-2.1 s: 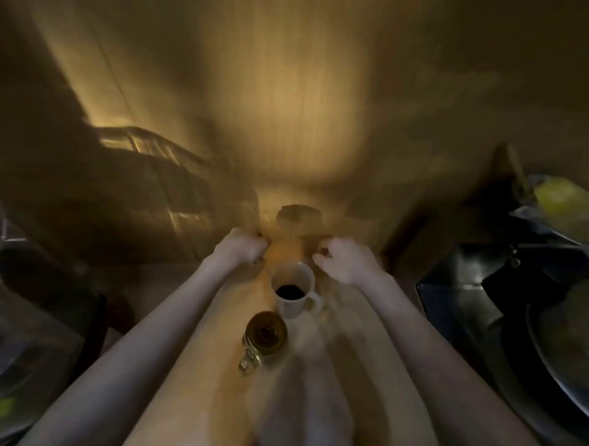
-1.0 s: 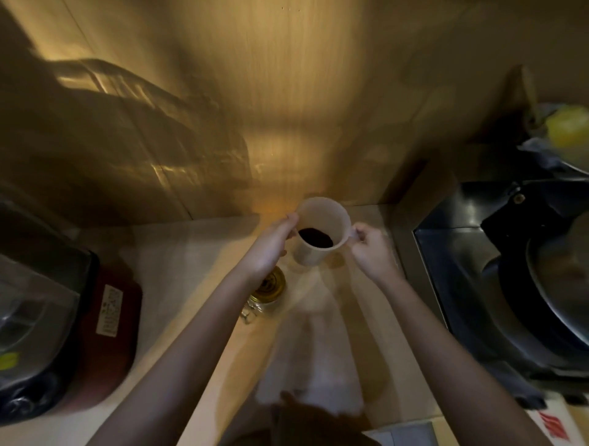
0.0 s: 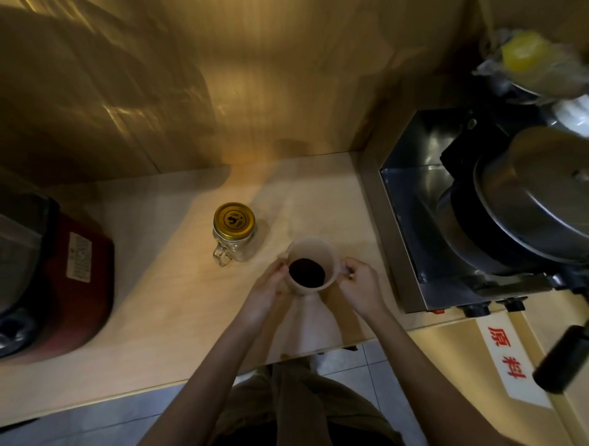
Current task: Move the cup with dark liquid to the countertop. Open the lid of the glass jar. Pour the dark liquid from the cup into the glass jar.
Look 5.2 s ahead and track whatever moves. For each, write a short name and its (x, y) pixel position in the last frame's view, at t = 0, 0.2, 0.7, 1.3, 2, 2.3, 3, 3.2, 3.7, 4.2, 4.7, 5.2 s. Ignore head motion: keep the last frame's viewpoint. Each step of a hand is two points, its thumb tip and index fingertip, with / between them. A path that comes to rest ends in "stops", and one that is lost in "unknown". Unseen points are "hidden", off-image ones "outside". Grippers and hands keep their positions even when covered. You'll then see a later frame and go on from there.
translucent plastic measuring cup: (310, 266) (307, 266) (304, 270) (304, 270) (304, 270) (304, 270) (304, 270) (304, 270) (307, 269) (299, 234) (284, 213) (292, 202)
glass jar with handle: (236, 238) (236, 238) (236, 238) (228, 234) (236, 231) (237, 231) (236, 229) (237, 230) (236, 231) (238, 232) (239, 230) (241, 217)
gold metal jar lid: (234, 221) (234, 221) (234, 221) (230, 219) (274, 201) (272, 216) (272, 223) stops
left hand: (289, 263)/(288, 249) (284, 262)/(284, 251) (246, 252)/(252, 243) (248, 249)/(214, 216) (250, 248)/(220, 217) (250, 246)/(222, 217) (251, 247)/(221, 219) (250, 250)/(218, 220) (249, 247)/(220, 219) (214, 241)/(216, 240) (212, 242)/(230, 257) (211, 211)/(225, 234)
right hand: (339, 275)/(346, 281) (334, 277)/(336, 288) (329, 234)/(323, 229) (213, 234)/(223, 193) (264, 210)/(274, 187) (265, 232)/(269, 198) (281, 208)/(280, 204) (310, 218)/(306, 223) (329, 268)/(329, 286) (323, 232)/(324, 248) (305, 208)/(309, 226) (311, 200)/(316, 220)

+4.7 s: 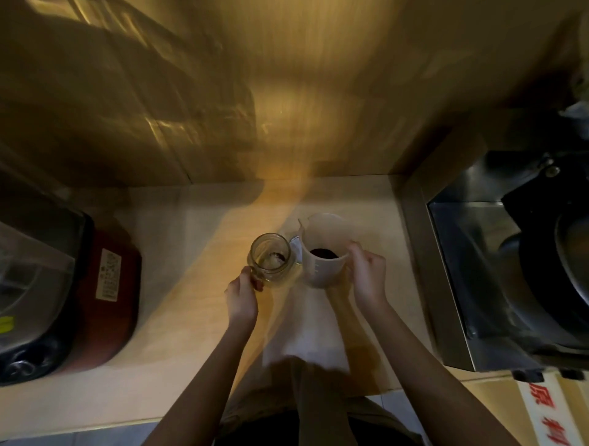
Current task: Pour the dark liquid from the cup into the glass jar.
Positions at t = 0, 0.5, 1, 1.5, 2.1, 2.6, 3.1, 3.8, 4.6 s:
translucent plastic measuring cup: (325, 249) (336, 240) (355, 201) (350, 170) (343, 176) (332, 173) (337, 161) (332, 150) (328, 142)
glass jar with handle: (271, 258) (276, 245) (270, 248) (267, 253) (278, 261) (280, 254) (287, 247) (286, 238) (286, 233)
left hand: (243, 269)/(261, 287) (246, 237)/(258, 264) (229, 208)/(239, 248) (214, 226)/(231, 265) (240, 217)/(234, 271) (241, 210)/(238, 258) (247, 202)/(239, 252) (246, 196)/(252, 237) (237, 192)/(251, 230)
right hand: (347, 244)/(351, 266) (355, 237)/(360, 262) (380, 176)/(397, 213) (359, 95)/(401, 139) (340, 95)/(374, 130) (324, 104)/(358, 139) (321, 78)/(355, 123) (313, 85)/(351, 118) (309, 67)/(349, 103)

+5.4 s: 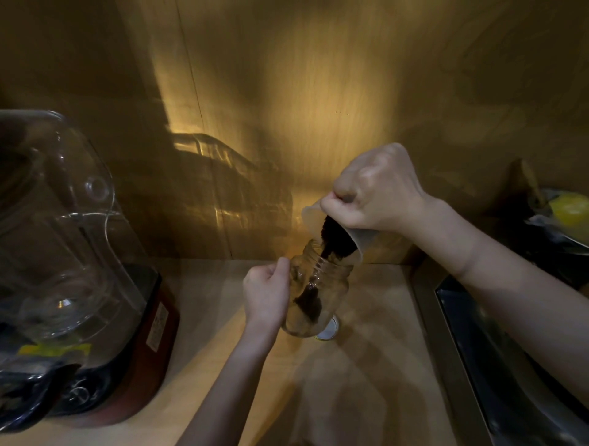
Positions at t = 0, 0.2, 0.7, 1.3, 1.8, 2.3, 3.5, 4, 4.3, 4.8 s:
translucent plastic measuring cup: (347, 223) (348, 221) (347, 221) (347, 219) (344, 211) (343, 204) (344, 191) (341, 191) (342, 189) (344, 183)
right hand: (336, 188)/(360, 207) (336, 183)/(359, 207) (336, 187)/(358, 207) (335, 186)/(356, 206) (328, 185)/(347, 204) (320, 186)/(340, 203) (312, 187)/(335, 205) (306, 190)/(332, 208) (306, 186)/(331, 204) (308, 175)/(333, 199)

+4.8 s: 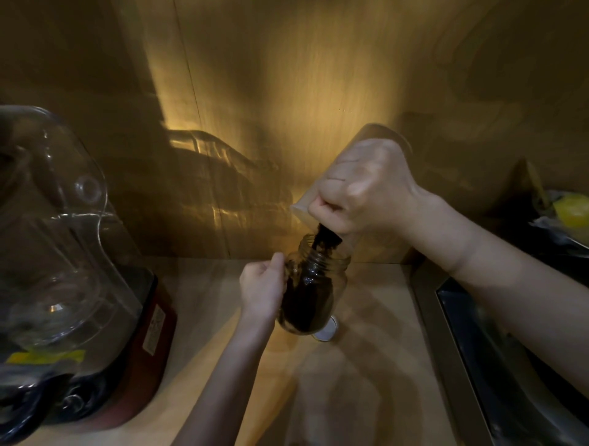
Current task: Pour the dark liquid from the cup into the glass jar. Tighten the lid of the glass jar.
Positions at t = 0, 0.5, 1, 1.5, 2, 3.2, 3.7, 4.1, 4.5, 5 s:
translucent plastic measuring cup: (351, 186) (351, 188) (350, 187) (349, 184) (348, 182) (325, 270) (300, 269) (303, 275) stops
glass jar with handle: (313, 286) (315, 286) (313, 287) (312, 288) (312, 288) (280, 336) (293, 339) (296, 341) (290, 340) (290, 342)
left hand: (282, 254)/(282, 280) (284, 254)/(286, 277) (283, 255)/(286, 278) (283, 255)/(287, 280) (284, 256)/(289, 279) (252, 314)/(261, 336) (267, 327)/(269, 345) (271, 325)/(274, 343) (265, 324)/(275, 338) (262, 322)/(268, 335)
right hand: (313, 177)/(338, 202) (317, 181)/(344, 207) (310, 189)/(341, 211) unknown

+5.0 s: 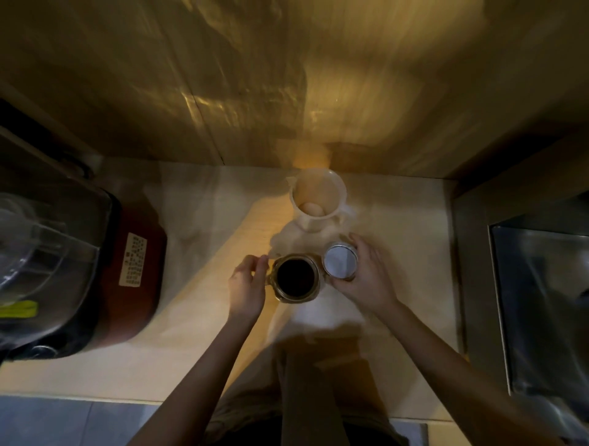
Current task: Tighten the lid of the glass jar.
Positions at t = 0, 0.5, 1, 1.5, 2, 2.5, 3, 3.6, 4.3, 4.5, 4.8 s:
glass jar with handle: (295, 278) (295, 278) (282, 284) (282, 282) (282, 283) (282, 284) stops
gold metal jar lid: (340, 262) (335, 276) (292, 275) (290, 273) (288, 273) (292, 271) (302, 269) (295, 271) stops
left hand: (262, 255)/(269, 269) (295, 310)/(279, 249) (297, 310)/(282, 253) (297, 306)/(281, 252) (298, 307)/(282, 254) stops
right hand: (326, 277)/(349, 233) (334, 312)/(324, 238) (287, 306)/(274, 255) (283, 299)/(287, 252) (275, 294)/(293, 257) (275, 300)/(297, 245) (297, 299)/(297, 246) (277, 298)/(303, 252) (296, 297)/(291, 237) (285, 305)/(292, 244) (283, 298)/(299, 242)

